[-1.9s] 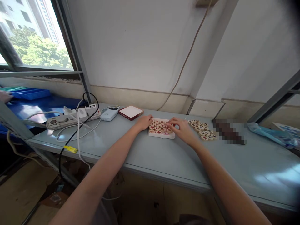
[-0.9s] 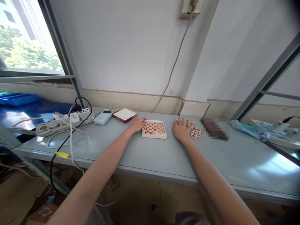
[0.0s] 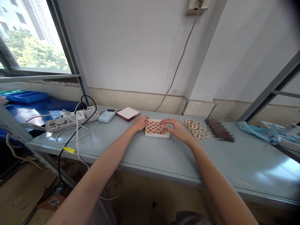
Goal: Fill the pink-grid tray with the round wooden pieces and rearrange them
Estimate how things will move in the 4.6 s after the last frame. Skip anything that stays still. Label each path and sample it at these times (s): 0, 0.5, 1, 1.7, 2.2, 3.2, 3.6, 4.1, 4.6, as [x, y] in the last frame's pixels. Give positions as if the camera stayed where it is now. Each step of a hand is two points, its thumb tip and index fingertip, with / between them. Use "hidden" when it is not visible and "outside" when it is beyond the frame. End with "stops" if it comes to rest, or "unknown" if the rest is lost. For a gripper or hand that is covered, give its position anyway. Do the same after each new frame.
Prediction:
square white tray with pink grid: [157, 128] [157, 128] [157, 128] [157, 128] [157, 128] [158, 129] [157, 128] [161, 132] [165, 136]
round wooden piece with red character: hidden hidden hidden [167, 129] [166, 130] [170, 135] [170, 135] [170, 135] hidden
round wooden piece with black character: hidden hidden hidden hidden hidden hidden hidden [179, 125] [160, 124]
left hand: [147, 120]/[149, 120] [147, 120]/[149, 120] [149, 117]/[150, 117] [159, 125]/[155, 119] [159, 125]/[155, 119] [155, 119]/[152, 117] [144, 118]/[144, 119] [154, 122]/[154, 122] [158, 122]/[156, 126]
right hand: [163, 127]/[161, 126] [165, 125]/[165, 131] [193, 134]/[197, 133] [166, 129]/[168, 130] [165, 132]/[166, 130] [177, 124]/[175, 123] [182, 128]/[183, 121] [180, 125]/[180, 125] [162, 126]/[160, 122]

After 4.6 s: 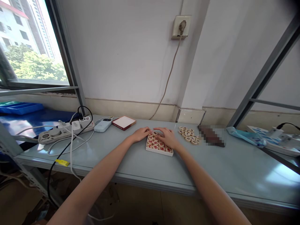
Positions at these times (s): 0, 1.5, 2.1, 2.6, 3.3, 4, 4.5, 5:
round wooden piece with black character: hidden hidden hidden hidden hidden [176, 132] [166, 130] [163, 131]
left hand: [152, 130]/[151, 134] [152, 132]/[151, 133] [150, 130]/[151, 130] [149, 134]/[145, 140] stops
right hand: [157, 134]/[155, 129] [156, 134]/[157, 133] [162, 132]/[162, 133] [164, 132]/[166, 138] [176, 131]/[177, 130] [177, 134]/[177, 134] [166, 131]/[167, 130] [165, 134]/[163, 130]

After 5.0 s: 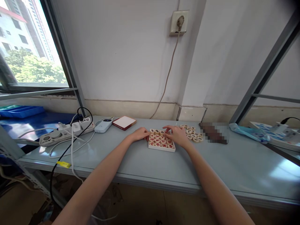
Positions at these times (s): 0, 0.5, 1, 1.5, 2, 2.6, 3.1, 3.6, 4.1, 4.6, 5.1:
round wooden piece with black character: hidden hidden [173, 128] [167, 131] [167, 131] [167, 132] [167, 132] hidden hidden hidden hidden
round wooden piece with black character: hidden hidden hidden hidden hidden hidden [173, 129] [155, 133] [152, 133] stops
right hand: [165, 133]/[163, 129] [185, 135]/[181, 132] [174, 129]/[174, 128] [167, 133]/[166, 130] [167, 132]/[164, 127] [182, 135]/[179, 134] [173, 131]/[174, 129] [156, 136]/[155, 133] [169, 130]/[168, 131] [191, 136]/[190, 134] [166, 131]/[167, 129]

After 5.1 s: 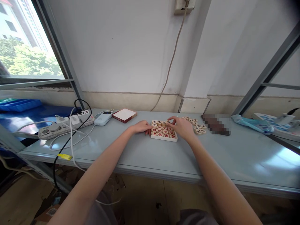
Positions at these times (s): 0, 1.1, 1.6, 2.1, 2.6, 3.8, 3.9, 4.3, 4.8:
round wooden piece with black character: [167, 121] [161, 125] [160, 123] [160, 123] hidden hidden hidden hidden hidden
round wooden piece with black character: hidden hidden hidden hidden [171, 119] [165, 125] [165, 125] [165, 125] hidden
round wooden piece with black character: hidden hidden hidden hidden hidden hidden hidden [182, 126] [171, 124]
right hand: [168, 123]/[169, 121] [162, 127]/[165, 128] [190, 124]/[188, 124] [194, 127]/[192, 126] [170, 121]/[172, 120] [189, 127]/[196, 125] unknown

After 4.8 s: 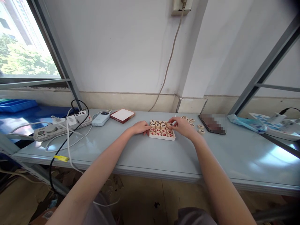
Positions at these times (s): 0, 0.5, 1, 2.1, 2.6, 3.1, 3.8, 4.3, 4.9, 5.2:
round wooden piece with black character: hidden hidden hidden hidden [176, 123] [157, 125] [154, 125] stops
right hand: [170, 126]/[169, 125] [170, 128]/[169, 126] [171, 127]/[170, 127] [186, 128]/[186, 126] [176, 123]/[176, 123] [156, 126]/[157, 126] [157, 127]/[157, 128] [157, 127]/[156, 128] [174, 120]/[176, 118] [180, 122]/[184, 119]

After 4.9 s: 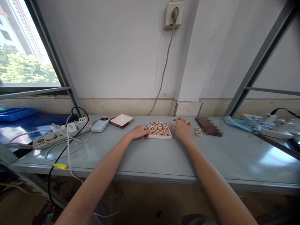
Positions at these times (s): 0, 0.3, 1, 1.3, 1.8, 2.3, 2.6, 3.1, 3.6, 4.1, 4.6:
round wooden piece with black character: hidden hidden [162, 124] [160, 128] [157, 130] [156, 129] hidden hidden hidden hidden hidden
round wooden piece with black character: hidden hidden hidden hidden hidden hidden [176, 128] [176, 135] [174, 125] [163, 128] [161, 129]
right hand: [172, 124]/[173, 122] [178, 125]/[181, 123] [162, 127]/[161, 124] [160, 130]/[161, 129] [160, 129]/[160, 132] [183, 129]/[182, 128] [175, 129]/[176, 129] [171, 130]/[171, 131] [173, 127]/[173, 126] [163, 130]/[162, 128] [162, 130]/[162, 130]

